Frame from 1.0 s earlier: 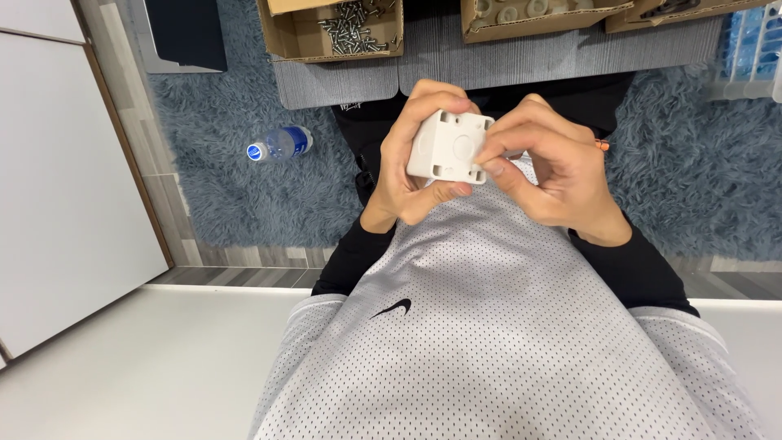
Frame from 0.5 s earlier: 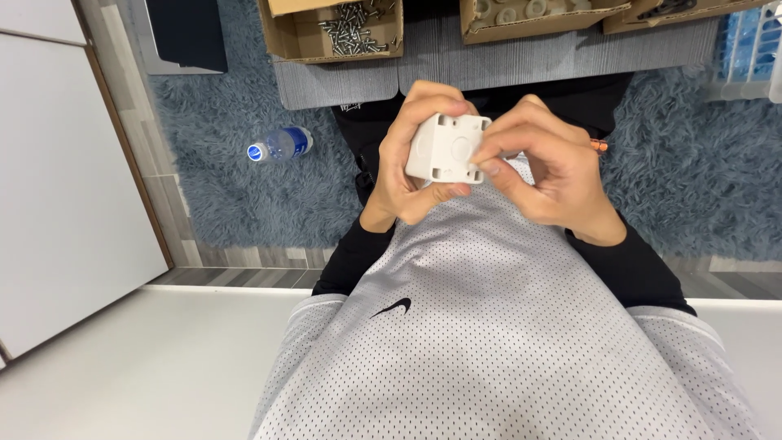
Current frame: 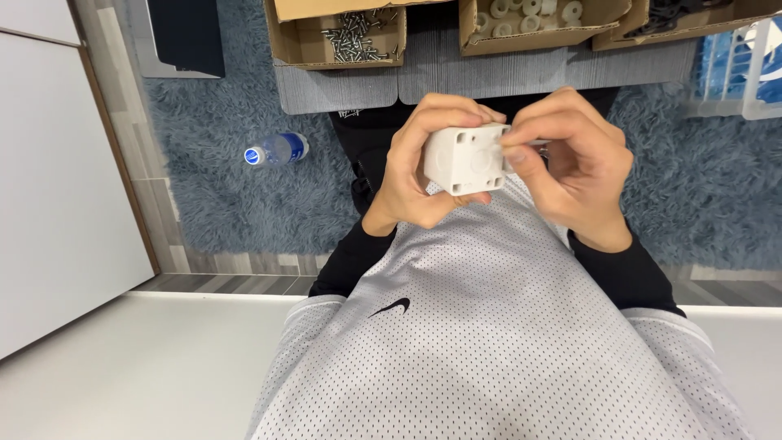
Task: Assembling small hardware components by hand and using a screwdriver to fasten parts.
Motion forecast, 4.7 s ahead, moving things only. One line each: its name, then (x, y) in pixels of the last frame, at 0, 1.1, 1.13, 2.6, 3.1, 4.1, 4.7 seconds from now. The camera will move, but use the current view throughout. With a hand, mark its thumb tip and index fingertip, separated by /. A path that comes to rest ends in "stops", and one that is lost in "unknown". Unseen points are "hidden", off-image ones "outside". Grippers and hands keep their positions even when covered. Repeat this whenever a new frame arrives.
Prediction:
white plastic housing: (466, 159) (460, 167) (460, 167) (472, 155) (455, 158) (452, 160) (452, 167)
small thin pin: (502, 145) hidden hidden (526, 147) (517, 156) (493, 149) (495, 148)
left hand: (496, 204)/(476, 122) (500, 195)/(480, 131) (500, 194)/(479, 132) (490, 164)/(474, 119) (498, 165)/(457, 130) (488, 154)/(448, 130) (486, 144)/(446, 135)
right hand: (501, 150)/(509, 138) (484, 148)/(488, 140) (481, 150)/(485, 143) (519, 154)/(537, 135) (515, 160)/(531, 143) (497, 150)/(505, 144) (501, 151)/(508, 146)

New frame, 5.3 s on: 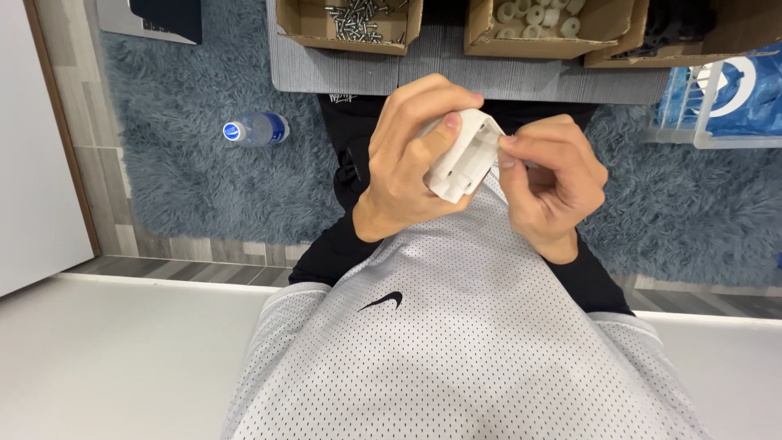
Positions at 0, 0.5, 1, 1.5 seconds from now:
small thin pin: (499, 144) (516, 147) (507, 134) (512, 127)
left hand: (492, 139)/(471, 122) (505, 148)/(476, 127) (507, 148)/(487, 131) (513, 139)/(495, 130)
right hand: (502, 152)/(508, 147) (519, 149)/(532, 145) (508, 138)/(520, 134) (519, 124)/(518, 123)

